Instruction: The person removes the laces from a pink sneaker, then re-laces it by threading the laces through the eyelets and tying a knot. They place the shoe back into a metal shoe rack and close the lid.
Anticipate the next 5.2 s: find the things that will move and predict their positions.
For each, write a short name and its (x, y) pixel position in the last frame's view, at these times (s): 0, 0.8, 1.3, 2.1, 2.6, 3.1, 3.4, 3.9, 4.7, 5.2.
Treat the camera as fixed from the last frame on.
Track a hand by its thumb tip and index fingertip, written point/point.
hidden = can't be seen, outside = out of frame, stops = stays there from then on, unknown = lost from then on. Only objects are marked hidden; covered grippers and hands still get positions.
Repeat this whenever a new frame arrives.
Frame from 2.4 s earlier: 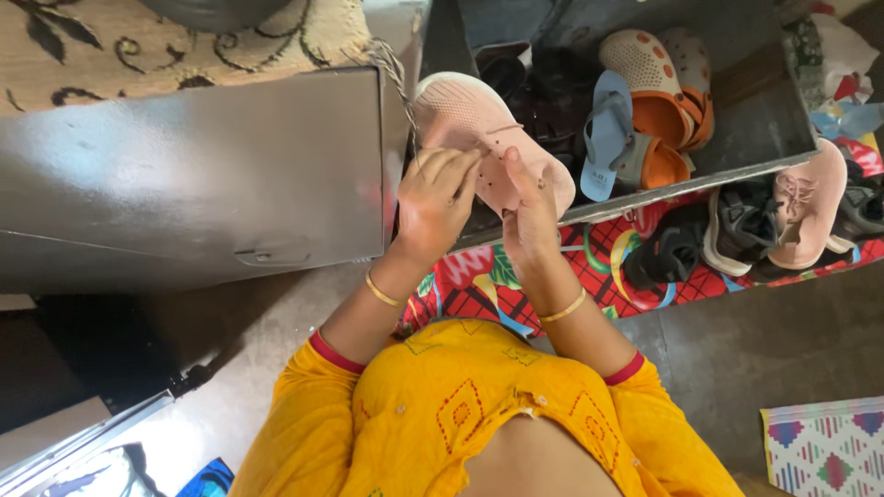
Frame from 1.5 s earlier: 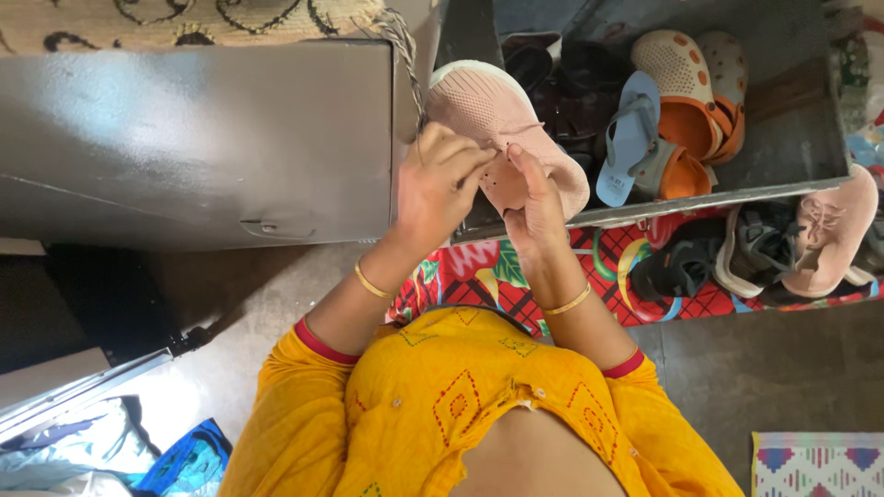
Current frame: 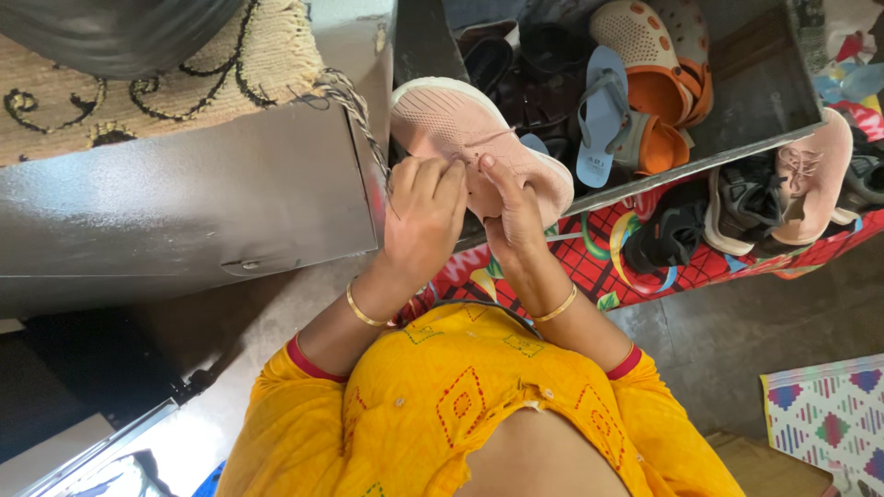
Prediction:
pink sneaker: (478, 148) (477, 152) (478, 158) (478, 160) (470, 153) (475, 137) (488, 124) (511, 153) (508, 150) (541, 175)
pink shoelace: (472, 146) (475, 150) (478, 160) (479, 156) (467, 149) (241, 234) (466, 236) (580, 258) (533, 129) (510, 120)
left hand: (464, 183)/(463, 162) (453, 186)/(465, 168) (455, 187)/(470, 159) (455, 184)/(473, 161) (445, 189)/(441, 183) outside (406, 436)/(422, 432) (574, 395)/(580, 391) (564, 217)/(562, 178) (544, 220)/(552, 217)
right hand: (490, 162)/(481, 152) (487, 160)/(477, 154) (487, 161)/(474, 161) (484, 164)/(474, 156) (485, 150)/(473, 147) (498, 114)/(486, 113) (534, 133)/(523, 117) (542, 209)/(547, 167) (635, 173)/(640, 138) (536, 146)/(523, 153)

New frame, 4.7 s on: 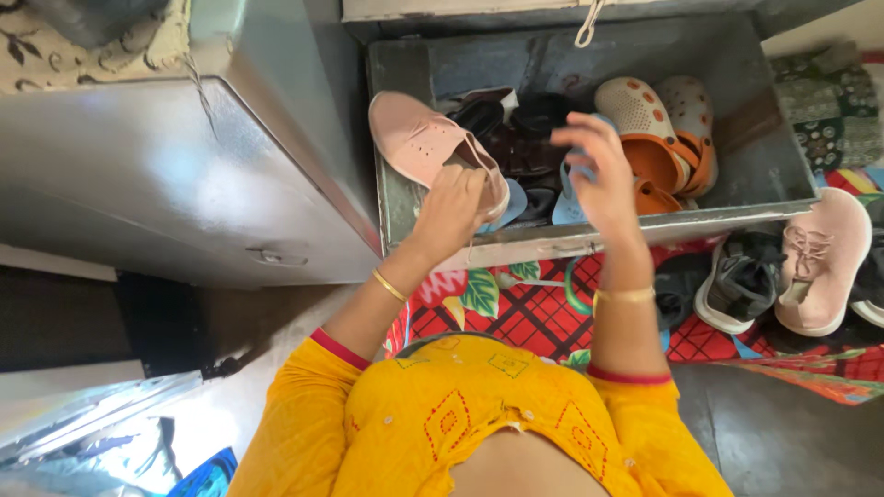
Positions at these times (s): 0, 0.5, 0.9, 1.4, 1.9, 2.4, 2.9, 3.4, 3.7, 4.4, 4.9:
pink sneaker: (434, 152) (449, 170) (417, 172) (428, 161) (415, 143) (458, 148) (459, 154) (462, 164) (462, 164) (451, 171) (456, 171)
pink shoelace: (456, 135) (466, 137) (523, 142) (564, 156) (481, 184) (488, 186) (491, 195) (491, 195) (493, 196) (487, 209) (542, 156)
left hand: (492, 220)/(485, 181) (454, 212)/(461, 210) (383, 210)/(382, 212) (411, 161)/(419, 147) (393, 104)/(424, 98) (464, 139)/(470, 141) (469, 147)/(472, 141) (481, 157)/(486, 161) (487, 159)/(491, 167) (484, 161)/(491, 169) (477, 158)/(479, 165)
right hand: (560, 181)/(551, 145) (490, 162)/(482, 168) (676, 138)/(680, 169) (758, 140)/(733, 134) (533, 189)/(526, 182) (496, 158)/(497, 155) (491, 155)/(492, 156) (495, 171)/(496, 169) (500, 178)/(502, 173) (498, 179)/(499, 166) (749, 105)/(732, 108)

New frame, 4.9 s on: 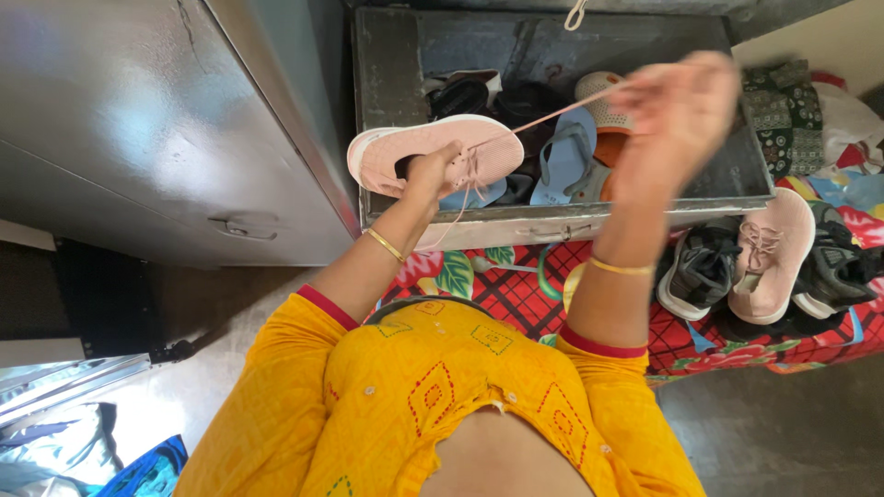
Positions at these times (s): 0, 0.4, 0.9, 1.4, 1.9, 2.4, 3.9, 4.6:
pink sneaker: (435, 156) (426, 141) (398, 144) (383, 137) (396, 150) (397, 144) (431, 133) (434, 157)
pink shoelace: (518, 131) (602, 136) (478, 121) (449, 174) (348, 127) (314, 142) (440, 141) (446, 157)
left hand: (456, 144)/(458, 152) (443, 125)/(448, 129) (375, 99)/(403, 88) (453, 141)/(455, 98) (244, 74)/(258, 82) (183, 115)/(194, 113) (441, 155)/(433, 149) (446, 186)/(450, 169)
right hand: (706, 79)/(691, 84) (882, 164)/(839, 179) (619, 110)/(619, 113) (468, 126)/(474, 117) (380, 222)/(378, 182) (455, 177)/(435, 162) (492, 139)/(469, 137) (480, 155)/(474, 154)

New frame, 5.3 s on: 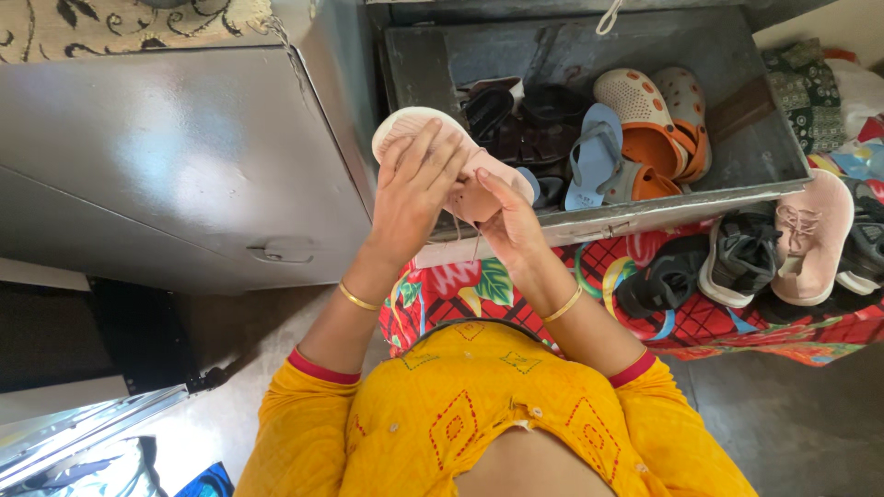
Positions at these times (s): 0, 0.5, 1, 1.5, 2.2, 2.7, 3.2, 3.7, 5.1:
pink sneaker: (456, 164) (457, 180) (449, 170) (445, 168) (451, 173) (450, 170) (457, 172) (460, 168) (504, 152)
pink shoelace: (460, 186) (449, 197) (443, 185) (444, 179) (451, 185) (447, 182) (462, 171) (465, 158) (493, 144)
left hand: (452, 185)/(461, 152) (445, 194)/(447, 170) (445, 193)/(440, 182) (452, 192)/(445, 194) (455, 201)/(451, 199) (448, 212)/(452, 189) (464, 189)/(457, 171) (466, 174)/(461, 165) (484, 166)/(487, 151)
right hand: (482, 172)/(465, 164) (473, 183)/(462, 184) (473, 181)/(465, 179) (475, 183)/(467, 183) (482, 180)/(469, 182) (473, 182)/(466, 182) (486, 181)/(467, 187) (506, 167)/(473, 177) (583, 171)/(548, 159)

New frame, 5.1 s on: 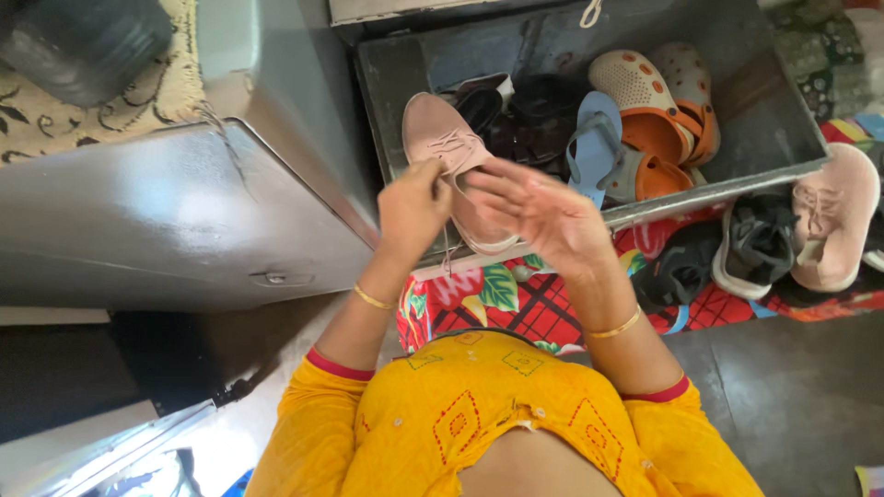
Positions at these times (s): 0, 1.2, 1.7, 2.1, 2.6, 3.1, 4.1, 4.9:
pink sneaker: (454, 166) (479, 176) (453, 179) (462, 189) (463, 185) (465, 187) (461, 192) (460, 181)
pink shoelace: (449, 155) (589, 160) (559, 208) (502, 197) (505, 190) (500, 192) (500, 202) (621, 135)
left hand: (443, 179)/(444, 163) (447, 162)/(444, 154) (446, 150)/(451, 146) (476, 175)/(472, 174) (479, 177)/(475, 173) (484, 181)/(487, 192) (479, 180)/(487, 181) (451, 154)/(451, 165)
right hand: (540, 178)/(506, 166) (763, 123)/(757, 162) (668, 167)/(654, 144) (512, 183)/(507, 179) (510, 191)/(511, 188) (502, 193)/(504, 194) (501, 190)/(502, 179) (880, 84)/(855, 107)

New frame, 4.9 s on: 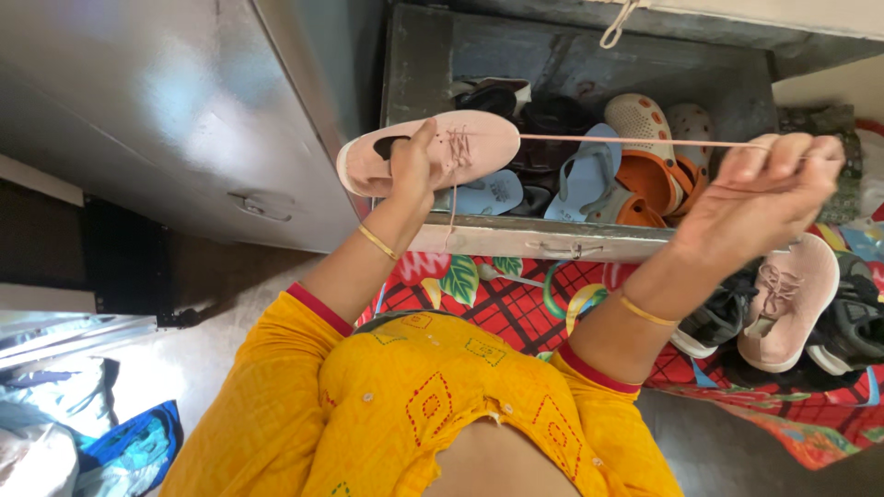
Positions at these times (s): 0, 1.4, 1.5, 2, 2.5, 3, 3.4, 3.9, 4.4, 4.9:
pink sneaker: (431, 155) (432, 162) (440, 171) (447, 171) (486, 183) (465, 169) (461, 169) (455, 161) (454, 169) (451, 168)
pink shoelace: (580, 138) (387, 125) (374, 145) (415, 160) (473, 161) (452, 158) (451, 159) (448, 154) (447, 164) (442, 163)
left hand: (428, 124)/(428, 137) (321, 56)/(336, 85) (298, 56)/(316, 86) (391, 119)/(390, 119) (450, 180)/(454, 169) (450, 177)/(442, 178) (452, 180)/(449, 179) (447, 196)/(453, 168) (445, 185)/(443, 178) (440, 187)/(435, 181)
right hand: (822, 144)/(795, 162) (422, 202)/(432, 190) (462, 185)/(466, 190) (445, 197)/(473, 207) (522, 160)/(485, 156) (499, 163)/(474, 175) (494, 167)/(473, 172) (485, 163)/(470, 167) (477, 174)/(466, 175) (472, 181)/(463, 193)

